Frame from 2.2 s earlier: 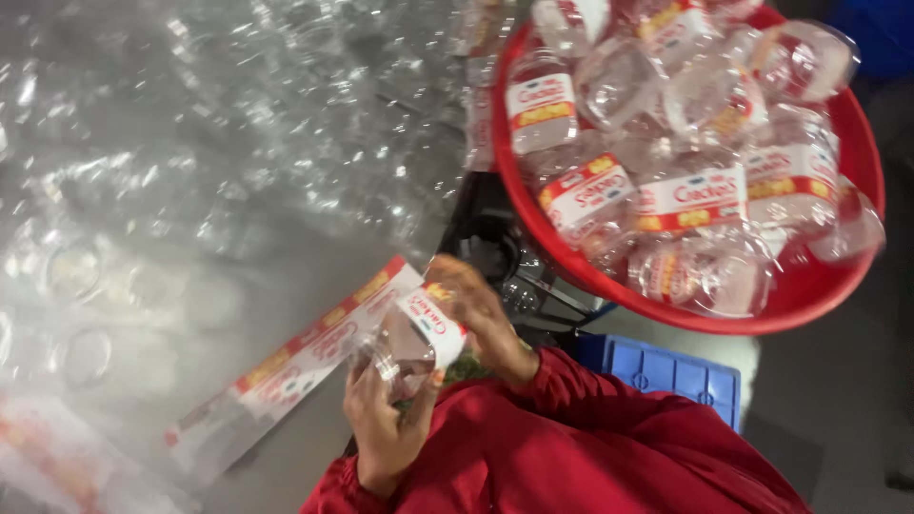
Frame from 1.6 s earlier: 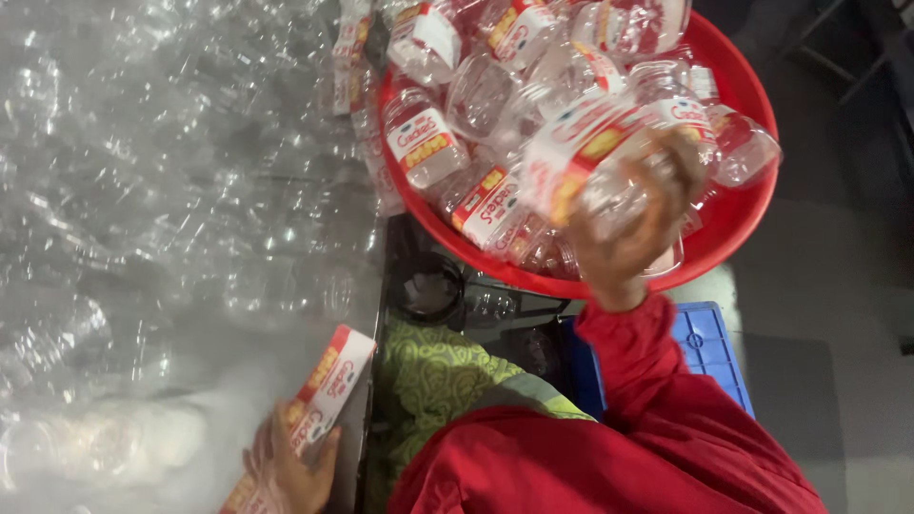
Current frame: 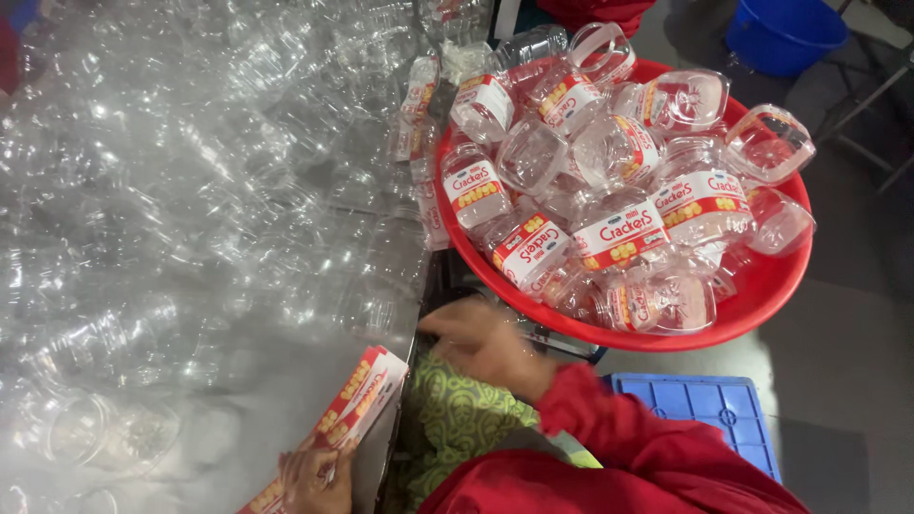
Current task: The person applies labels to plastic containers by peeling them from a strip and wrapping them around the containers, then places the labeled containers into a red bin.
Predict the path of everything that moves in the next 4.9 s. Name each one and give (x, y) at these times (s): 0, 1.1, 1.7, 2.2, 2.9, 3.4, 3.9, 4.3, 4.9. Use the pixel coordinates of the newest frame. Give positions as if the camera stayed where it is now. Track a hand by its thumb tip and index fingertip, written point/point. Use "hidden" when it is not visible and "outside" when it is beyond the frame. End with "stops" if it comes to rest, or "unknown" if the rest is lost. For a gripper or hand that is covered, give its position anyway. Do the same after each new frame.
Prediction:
red and white Crackers label: (343, 414) (418, 400) (401, 396) (402, 399) (398, 397) (407, 393) (412, 402) (413, 405) (406, 414)
left hand: (348, 444)/(332, 462) (407, 462)/(403, 454) (377, 433)/(379, 424) (355, 428)/(357, 421) (365, 429)/(363, 424) (387, 429)/(388, 425) (400, 445)/(402, 440) (395, 444)/(394, 443) (358, 446)/(354, 440)
right hand: (461, 349)/(441, 324) (412, 450)/(413, 448) (451, 313)/(454, 283) (452, 244)/(466, 223) (444, 240)/(440, 229) (412, 413)/(405, 398) (412, 434)/(406, 426) (417, 435)/(410, 427) (451, 337)/(442, 342)

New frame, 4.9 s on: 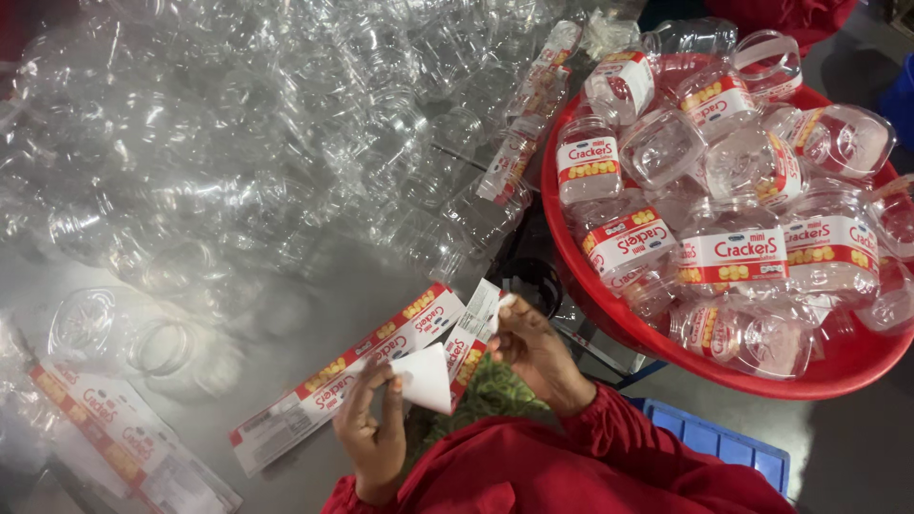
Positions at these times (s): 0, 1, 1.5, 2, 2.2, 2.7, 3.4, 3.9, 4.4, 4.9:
clear plastic jar: (433, 248) (433, 248) (433, 248) (433, 248) (433, 248) (433, 248) (432, 253) (408, 280) (373, 346) (466, 406)
red and white Crackers label: (446, 364) (467, 353) (439, 367) (449, 400) (447, 403) (422, 374) (504, 314) (612, 272) (499, 351) (476, 415)
left hand: (395, 378)/(392, 370) (411, 398)/(400, 377) (374, 396)/(369, 392) (447, 391)/(442, 384) (441, 385)/(441, 377) (412, 362)/(412, 358) (447, 290)/(433, 245) (415, 301)/(408, 243) (388, 338)/(363, 345) (440, 389)/(455, 368)
right hand: (508, 308)/(497, 309) (471, 365)/(473, 368) (519, 336)/(517, 333) (463, 374)/(462, 371) (453, 384)/(449, 367) (513, 280)/(513, 298) (523, 333)/(517, 323) (602, 293)/(594, 291) (528, 331)/(520, 325) (487, 381)/(495, 370)

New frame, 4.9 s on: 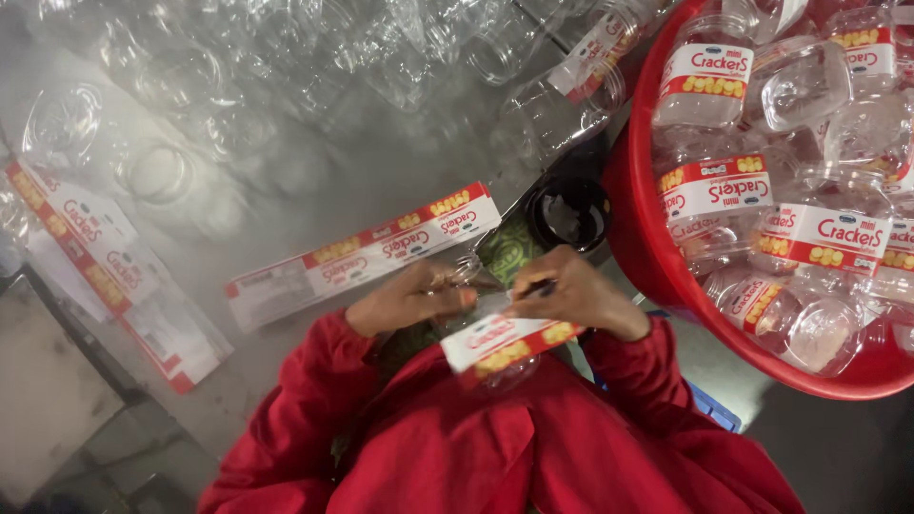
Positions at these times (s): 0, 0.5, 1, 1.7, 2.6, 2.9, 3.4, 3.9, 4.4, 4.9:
clear plastic jar: (488, 326) (494, 312) (507, 271) (516, 268) outside outside stops
red and white Crackers label: (507, 340) (495, 314) (508, 274) (537, 258) outside outside stops
red and white Crackers label: hidden hidden hidden hidden (372, 248) (367, 245) (394, 254) (531, 273) (484, 274) (487, 271)
left hand: (467, 302)/(485, 285) (467, 323)/(477, 261) (485, 279)/(476, 229) (487, 305)/(472, 239) (412, 266)/(396, 211) (397, 246)/(392, 231) (430, 256)/(432, 242) (477, 299)/(473, 279) (454, 296)/(455, 298) (465, 294)/(460, 288)
right hand: (516, 307)/(527, 299) (551, 314)/(559, 296) (543, 312)/(549, 288) (534, 318)/(540, 300) (910, 181)/outside (824, 203)/(861, 183) (500, 223)/(493, 209) (504, 300)/(505, 296) (470, 291)/(467, 286) (471, 295)/(472, 285)

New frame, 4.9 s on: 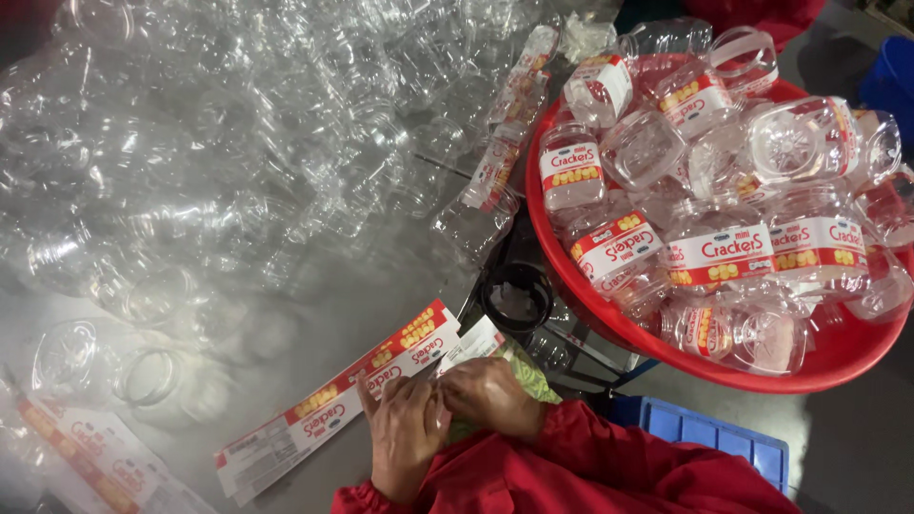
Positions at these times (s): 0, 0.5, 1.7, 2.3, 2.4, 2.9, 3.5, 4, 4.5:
red and white Crackers label: (450, 366) (426, 385) (440, 406) (439, 402) (441, 405) (447, 404) (450, 403) (434, 371) (429, 365)
left hand: (436, 394)/(431, 390) (397, 393)/(396, 386) (433, 399)/(424, 382) (431, 389)/(430, 384) (436, 392)/(433, 388) (437, 398)/(436, 395) (442, 384)/(440, 380) (425, 359)/(420, 355) (413, 353)/(411, 346)
right hand: (447, 392)/(445, 382) (456, 359)/(446, 368) (450, 393)/(455, 389) (444, 394)/(448, 379) (446, 398)/(447, 386) (450, 397)/(451, 390) (453, 387)/(449, 371) (512, 299)/(506, 297) (515, 301)/(508, 296)

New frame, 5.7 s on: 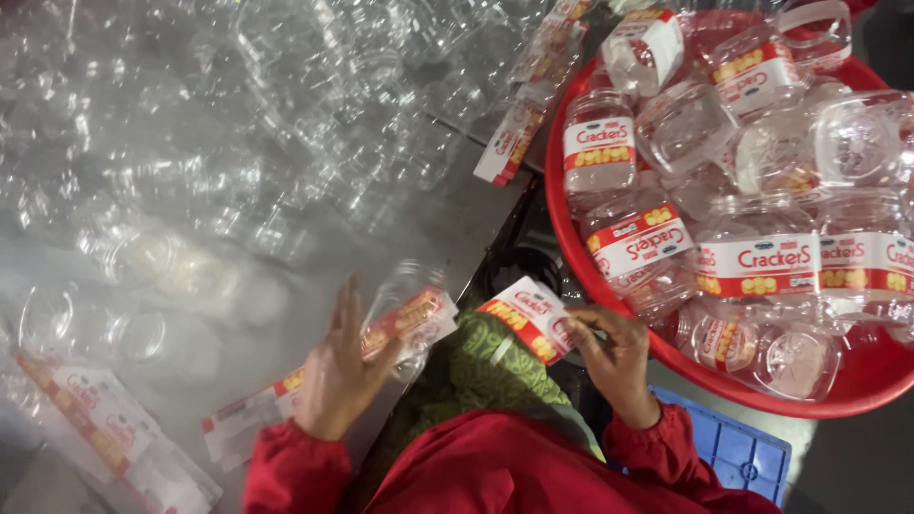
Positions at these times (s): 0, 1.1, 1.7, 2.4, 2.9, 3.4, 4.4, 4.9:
clear plastic jar: (400, 311) (414, 421) (472, 369) (447, 370) (445, 377) (445, 376) (667, 165) (750, 84)
red and white Crackers label: (531, 318) (428, 426) (469, 377) (461, 358) (468, 367) (474, 366) (670, 163) (749, 74)
left hand: (406, 329)/(352, 270) (404, 437)/(422, 376) (421, 388)/(418, 343) (450, 403)/(423, 333) (454, 398)/(442, 382) (455, 426)/(447, 417) (365, 357)/(367, 346) (370, 358)/(369, 350)
right hand: (567, 320)/(566, 313) (494, 379)/(491, 358) (554, 356)/(538, 344) (484, 419)/(479, 415) (487, 365)/(491, 350) (493, 345)/(460, 304) (615, 225)/(666, 186) (704, 142)/(817, 66)

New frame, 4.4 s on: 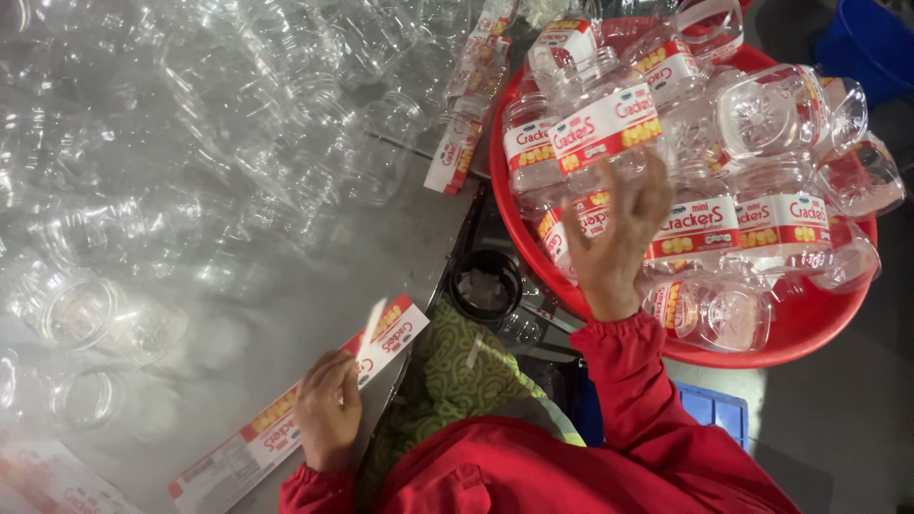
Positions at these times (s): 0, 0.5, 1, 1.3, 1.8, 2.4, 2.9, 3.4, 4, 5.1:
clear plastic jar: (603, 131) (657, 53) (639, 69) (630, 43) stops
red and white Crackers label: (604, 130) (654, 45) (613, 59) (605, 36) stops
red and white Crackers label: (307, 404) (304, 405) (296, 402) (297, 402) (419, 231) (387, 343) (379, 344) (374, 379) (440, 418) hidden
left hand: (353, 368)/(352, 358) (358, 369)/(356, 360) (362, 364)/(355, 371) (365, 358)/(357, 366) (367, 356)/(357, 344) (410, 398)/(405, 389) (399, 386)/(399, 373) (368, 393)/(364, 386) (415, 406)/(409, 392) (404, 398)/(403, 384)
right hand: (567, 195)/(605, 151) (628, 110)/(706, 31) (625, 105)/(633, 54) (427, 296)/(411, 255) (520, 208)/(522, 207) (422, 387)/(415, 373) (418, 374)/(413, 361) (444, 356)/(422, 351) (427, 412)/(421, 401) (410, 391)/(406, 373)

